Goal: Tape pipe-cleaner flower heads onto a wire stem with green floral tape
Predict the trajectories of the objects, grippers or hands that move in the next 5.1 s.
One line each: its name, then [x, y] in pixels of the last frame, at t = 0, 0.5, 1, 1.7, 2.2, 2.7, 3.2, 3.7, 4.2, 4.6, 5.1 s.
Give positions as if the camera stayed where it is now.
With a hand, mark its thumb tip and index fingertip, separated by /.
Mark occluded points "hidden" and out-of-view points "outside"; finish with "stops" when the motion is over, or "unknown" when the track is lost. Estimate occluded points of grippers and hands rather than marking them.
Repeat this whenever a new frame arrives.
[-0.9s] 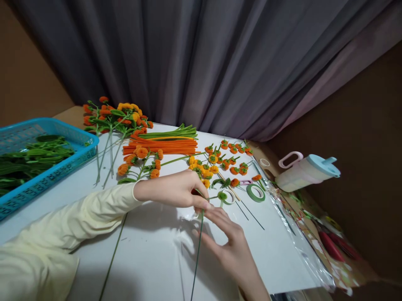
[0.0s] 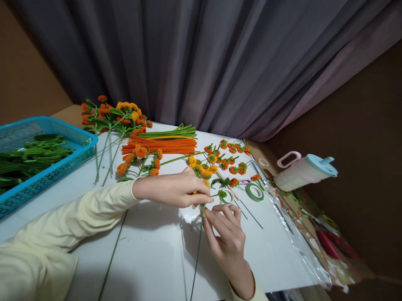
green wire stem with yellow flowers: [202, 229] [200, 233] [203, 232] [203, 233] [199, 226] [200, 225] [198, 222] [181, 195] [196, 186] [189, 194] [201, 200]
thin light green floral tape roll: [227, 196] [227, 196] [227, 196] [227, 196] [227, 196] [227, 196] [241, 189] [255, 172] [243, 181] [256, 176] [245, 181]
left hand: [213, 200]/[195, 206] [211, 206]/[198, 209] [213, 209]/[196, 210] [213, 212]/[198, 214] [206, 200]/[196, 205] [206, 203]/[193, 206] [200, 199]/[186, 204] [193, 180]/[185, 173] [195, 163]/[190, 162] [190, 177]/[185, 178] [207, 176]/[203, 176]
right hand: [208, 215]/[201, 214] [208, 212]/[200, 213] [215, 212]/[205, 203] [203, 211]/[197, 223] [197, 231]/[197, 219] [230, 203]/[220, 195] [251, 186]/[247, 187] [263, 173]/[262, 161] [241, 182]/[233, 170] [259, 180]/[261, 166] [247, 182]/[245, 172]

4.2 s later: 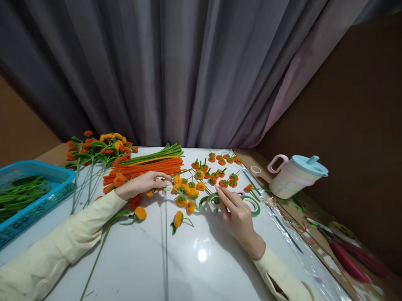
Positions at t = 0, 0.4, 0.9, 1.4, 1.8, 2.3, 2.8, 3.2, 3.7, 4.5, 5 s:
green wire stem with yellow flowers: [166, 213] [161, 224] [158, 233] [158, 233] [158, 233] [158, 233] [158, 233] [158, 233] [158, 233] hidden hidden
thin light green floral tape roll: [221, 198] [230, 191] [218, 199] [207, 204] [206, 206] [204, 209] [204, 210] [198, 214] stops
left hand: [174, 184]/[172, 184] [171, 201]/[168, 202] [183, 199]/[183, 197] [210, 209]/[205, 212] [206, 213]/[200, 218] [207, 211]/[201, 223] [205, 217]/[196, 225] [206, 224]/[199, 227] [199, 217]/[199, 222] unknown
right hand: [224, 199]/[213, 186] [239, 194]/[235, 179] [226, 199]/[220, 188] [212, 206]/[207, 195] [213, 208]/[208, 198] [210, 209]/[203, 201] [210, 208]/[203, 204] [206, 216]/[198, 207] [207, 213]/[200, 211] [205, 214]/[200, 211] [201, 215]/[198, 212]

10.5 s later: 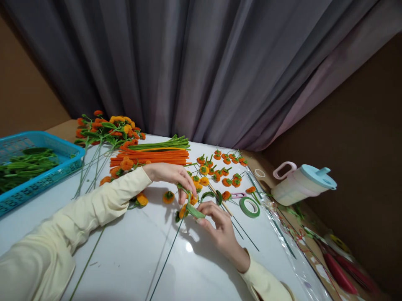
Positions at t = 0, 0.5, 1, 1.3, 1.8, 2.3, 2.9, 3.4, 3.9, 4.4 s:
green wire stem with yellow flowers: [182, 223] [182, 225] [179, 224] [177, 224] [175, 225] [172, 217] [170, 216] [168, 215] [164, 216] [160, 218]
thin light green floral tape roll: [196, 212] [194, 218] [188, 220] [185, 223] [184, 222] stops
left hand: [195, 190]/[199, 199] [193, 193]/[197, 204] [191, 186]/[190, 206] [187, 191]/[187, 202] [191, 190]/[182, 203] [184, 190]/[188, 195] [185, 194]/[174, 202] [183, 196]/[175, 199] [178, 196]/[171, 199] [172, 198]/[169, 200]
right hand: [199, 217]/[201, 222] [199, 224]/[201, 229] [193, 230]/[197, 230] [187, 233]/[193, 239] [188, 216]/[195, 214] [183, 195]/[189, 204] [183, 194]/[185, 196] [181, 195]/[187, 186] [164, 209]/[165, 211] [160, 209]/[161, 219]

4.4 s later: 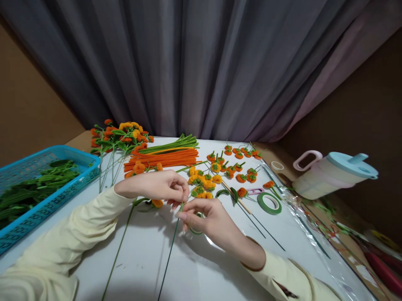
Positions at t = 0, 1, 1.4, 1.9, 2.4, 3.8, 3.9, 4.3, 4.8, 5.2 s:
green wire stem with yellow flowers: [178, 223] [179, 227] [182, 226] [184, 227] [183, 227] [179, 232] [179, 232] [180, 233] [179, 233] [183, 236]
left hand: [187, 201]/[184, 203] [193, 206]/[185, 205] [195, 205]/[184, 203] [196, 204]/[185, 204] [193, 203]/[187, 205] [196, 210]/[192, 214] [196, 212]/[191, 214] [198, 211]/[190, 214] [198, 211]/[190, 214] [202, 213]/[192, 221]
right hand: [177, 214]/[179, 224] [179, 217]/[180, 222] [179, 217]/[185, 221] [186, 214]/[190, 226] [186, 216]/[189, 220] [184, 220]/[186, 225] [184, 219]/[184, 223] [186, 218]/[185, 227] [186, 222]/[181, 227] [184, 225]/[184, 227]

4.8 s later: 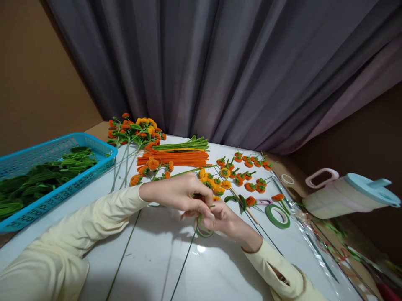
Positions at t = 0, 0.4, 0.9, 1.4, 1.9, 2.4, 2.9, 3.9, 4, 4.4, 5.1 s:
green wire stem with yellow flowers: [195, 233] [198, 236] [203, 244] [203, 244] [198, 232] [191, 224] [191, 221] [195, 219] [196, 218] [196, 221] [199, 219]
left hand: [215, 214]/[206, 216] [221, 217]/[209, 223] [226, 225]/[213, 228] [217, 208]/[215, 212] [204, 206]/[208, 211] [203, 205]/[195, 209] [200, 201]/[194, 213] [199, 192]/[195, 206] [197, 187]/[198, 198] [188, 200]/[202, 208] [194, 189]/[196, 188]
right hand: [203, 223]/[195, 228] [199, 226]/[196, 227] [204, 233]/[206, 239] [203, 221]/[204, 236] [196, 218]/[198, 229] [190, 215]/[191, 222] [194, 213]/[193, 223] [196, 214]/[194, 225] [196, 214]/[196, 225] [196, 216]/[196, 227] [198, 211]/[203, 228]

